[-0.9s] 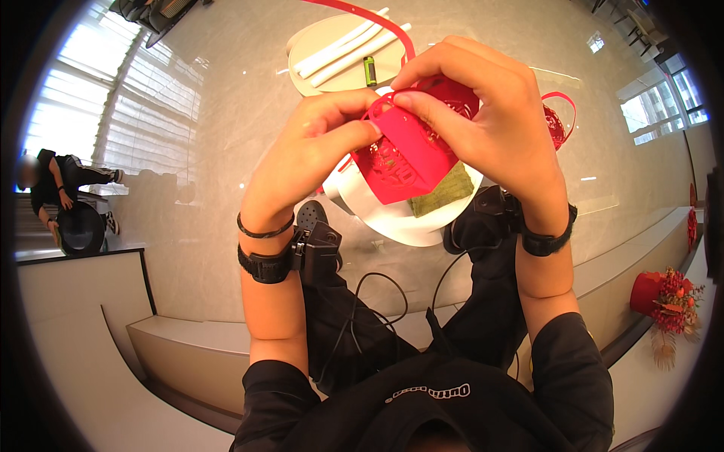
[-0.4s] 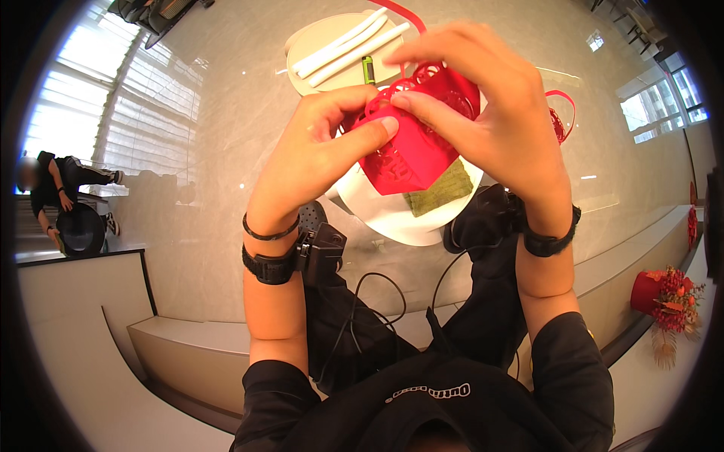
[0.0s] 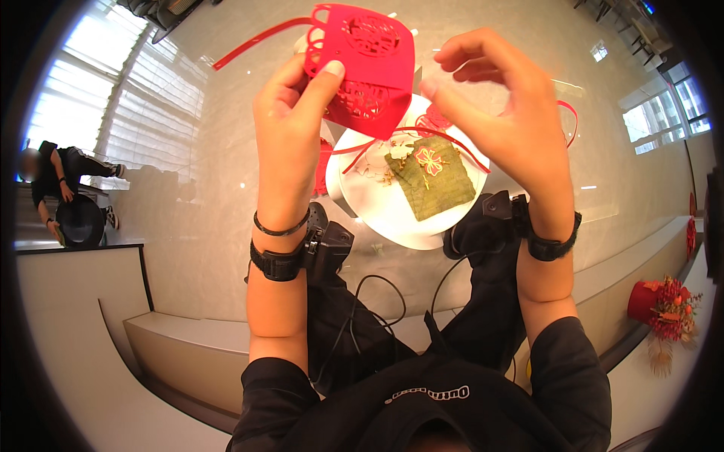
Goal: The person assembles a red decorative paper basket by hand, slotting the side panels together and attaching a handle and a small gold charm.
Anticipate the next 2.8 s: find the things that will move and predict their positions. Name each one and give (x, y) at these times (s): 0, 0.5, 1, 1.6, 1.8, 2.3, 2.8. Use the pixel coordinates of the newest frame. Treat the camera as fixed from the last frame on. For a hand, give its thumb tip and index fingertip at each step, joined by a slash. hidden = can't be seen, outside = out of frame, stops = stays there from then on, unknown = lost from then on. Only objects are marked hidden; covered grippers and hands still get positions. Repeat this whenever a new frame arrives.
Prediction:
red decorative paper basket: (362, 70) (339, 43) (348, 69) (372, 89) (381, 110) (384, 94) (393, 148)
left hand: (336, 63)/(347, 51) (311, 71)/(320, 37) (317, 89)/(326, 48) (336, 79)/(354, 61) (356, 94)/(371, 79) (361, 108)/(348, 94) (374, 150)/(370, 138)
right hand: (433, 88)/(442, 60) (397, 76)/(392, 29) (400, 79)/(382, 67) (422, 73)/(438, 2) (422, 116)/(407, 30) (427, 103)/(422, 51) (438, 79)/(428, 39)

